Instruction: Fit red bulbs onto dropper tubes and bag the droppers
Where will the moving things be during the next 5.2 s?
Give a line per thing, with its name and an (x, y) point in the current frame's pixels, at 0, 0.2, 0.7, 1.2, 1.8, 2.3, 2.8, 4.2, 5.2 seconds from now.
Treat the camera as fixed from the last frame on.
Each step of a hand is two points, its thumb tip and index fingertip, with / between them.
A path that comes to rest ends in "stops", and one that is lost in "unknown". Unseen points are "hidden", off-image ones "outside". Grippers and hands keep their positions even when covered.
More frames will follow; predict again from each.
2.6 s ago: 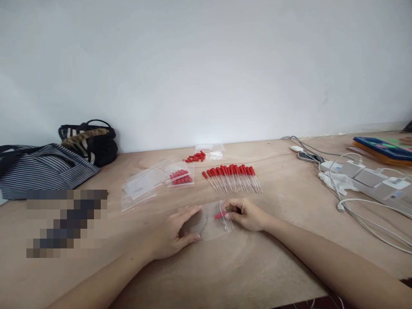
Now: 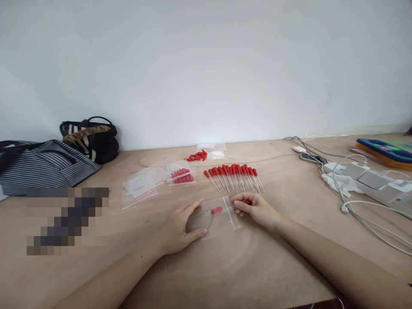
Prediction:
dropper with red bulb: (238, 204) (230, 211) (218, 215) (210, 214) stops
dropper with red bulb: (258, 180) (258, 180) (258, 180) (258, 180) (259, 181) (266, 177) (243, 196) (213, 219) (210, 218)
right hand: (234, 200)/(234, 201) (237, 210)/(236, 201) (231, 214)/(230, 211) (227, 212)/(232, 204) (257, 182)/(260, 177) (264, 178)/(270, 174) (240, 195)/(243, 195) (225, 217)/(231, 212) (251, 179)/(256, 187)

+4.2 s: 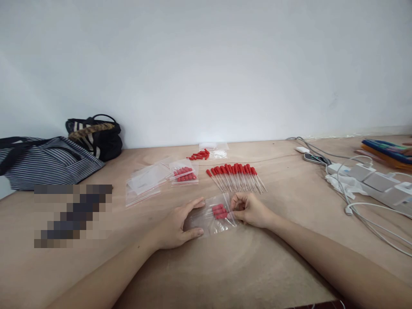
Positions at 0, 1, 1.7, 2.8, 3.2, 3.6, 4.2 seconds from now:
dropper with red bulb: (259, 179) (259, 180) (260, 180) (238, 199) (231, 216) (222, 221) (214, 218)
right hand: (227, 216)/(234, 211) (253, 179)/(259, 187) (257, 179)/(260, 178) (241, 191)/(239, 189) (236, 217)/(241, 212) (234, 227)/(228, 221) (229, 218)/(231, 217)

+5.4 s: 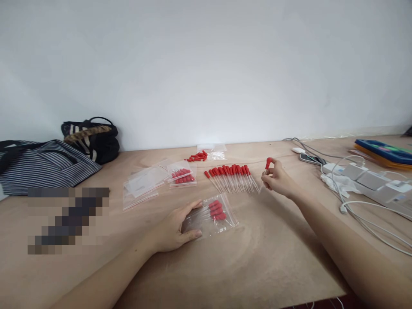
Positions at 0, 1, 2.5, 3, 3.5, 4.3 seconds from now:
clear zip bag: (212, 216) (212, 216) (207, 218) (200, 215) (201, 206) (203, 201)
dropper with red bulb: (265, 174) (242, 201) (215, 227) hidden hidden hidden
left hand: (199, 233)/(203, 203) (199, 233)/(202, 203) (196, 234)/(202, 204) (194, 232)/(201, 221) (192, 224)/(201, 227) (191, 220)/(193, 221)
right hand: (260, 178)/(267, 162) (244, 193)/(242, 192) (227, 225)/(230, 214) (227, 210)/(217, 205) (221, 211)/(223, 213) (220, 210)/(223, 211)

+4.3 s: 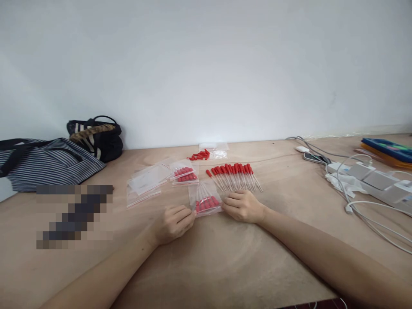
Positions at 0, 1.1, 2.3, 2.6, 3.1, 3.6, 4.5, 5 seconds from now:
clear zip bag: (205, 199) (203, 196) (198, 195) (195, 197) (187, 166) (186, 171) stops
clear zip bag: (149, 178) (149, 178) (149, 178) (149, 178) (149, 178) (148, 175) (158, 170) (205, 210)
left hand: (194, 218)/(196, 219) (194, 214)/(198, 213) (193, 211)/(199, 207) (187, 209)/(193, 209) (182, 174)/(181, 175) (165, 179)/(166, 169) (163, 186)/(171, 182) (207, 219)/(207, 218)
right hand: (223, 208)/(225, 209) (213, 209)/(212, 208) (201, 209)/(200, 209) (220, 214)/(213, 209) (253, 201)/(246, 199) (253, 199)/(245, 198) (256, 190)/(251, 189) (253, 186)/(249, 184)

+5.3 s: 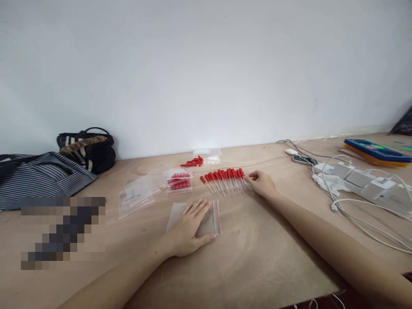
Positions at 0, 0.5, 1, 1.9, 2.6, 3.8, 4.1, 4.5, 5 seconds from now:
clear zip bag: (194, 219) (193, 219) (192, 219) (192, 220) (192, 219) (202, 216) stops
dropper with red bulb: (247, 180) (244, 180) (241, 189) (233, 198) (213, 211) (204, 216) stops
left hand: (215, 237)/(212, 205) (215, 237)/(211, 206) (216, 236)/(211, 205) (216, 235)/(211, 205) (213, 232)/(210, 204) (202, 230)/(204, 211) (199, 226)/(205, 216) stops
right hand: (245, 178)/(249, 178) (239, 176)/(245, 180) (237, 185)/(243, 180) (228, 197)/(239, 185) (221, 211)/(226, 205) (218, 216)/(221, 216) (236, 191)/(238, 192) (250, 185)/(252, 179) (250, 188)/(257, 166)

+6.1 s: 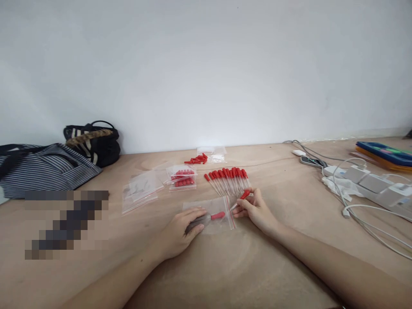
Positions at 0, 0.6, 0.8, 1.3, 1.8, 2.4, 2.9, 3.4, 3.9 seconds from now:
dropper with red bulb: (238, 203) (219, 219) (213, 221) (209, 217) stops
dropper with red bulb: (248, 180) (248, 180) (248, 180) (248, 180) (248, 181) (253, 180) (245, 188) (242, 200) (246, 195)
right hand: (236, 198)/(245, 194) (232, 222)/(226, 217) (225, 222)/(226, 217) (240, 189)/(242, 190) (249, 185)/(251, 181) (251, 181)/(252, 181) (244, 198)/(243, 192) (239, 196)/(235, 200) (246, 182)/(243, 184)

